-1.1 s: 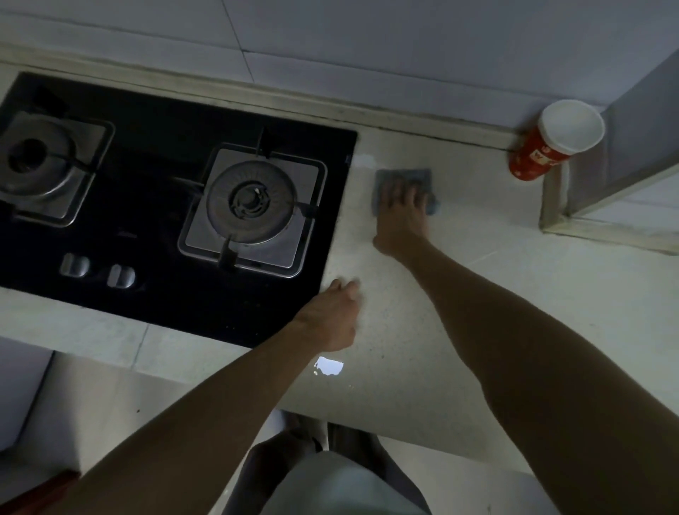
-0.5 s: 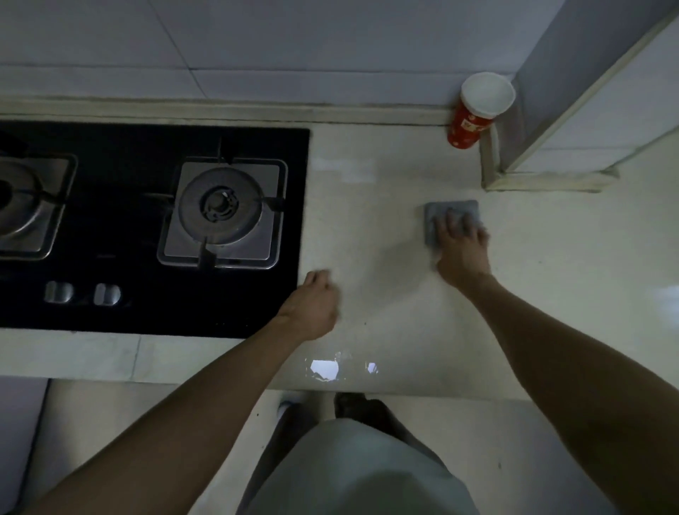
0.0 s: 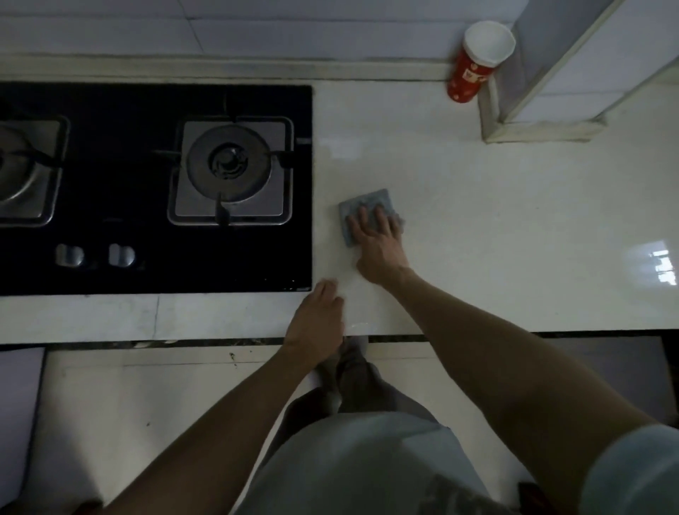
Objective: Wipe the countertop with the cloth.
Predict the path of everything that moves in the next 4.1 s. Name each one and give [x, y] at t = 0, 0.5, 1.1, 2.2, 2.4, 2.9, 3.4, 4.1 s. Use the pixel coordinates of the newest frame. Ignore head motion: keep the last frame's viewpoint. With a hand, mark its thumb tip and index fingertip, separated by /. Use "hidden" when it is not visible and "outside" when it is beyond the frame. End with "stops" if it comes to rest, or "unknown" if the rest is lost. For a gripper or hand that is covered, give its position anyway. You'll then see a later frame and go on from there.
blue-gray folded cloth: [367, 216] [400, 302] [457, 289] outside outside [578, 248] [454, 263] outside
left hand: [340, 314]/[340, 294] [337, 336]/[338, 316] [398, 336]/[403, 311] [538, 314]/[541, 285] [537, 313]/[542, 284] [492, 322]/[492, 302] [473, 341]/[470, 320] [548, 323]/[549, 298]
right hand: [361, 250]/[353, 209] [399, 341]/[389, 302] [435, 315]/[445, 277] outside outside [552, 260]/[560, 237] [459, 290]/[435, 272] [664, 286]/[661, 266]

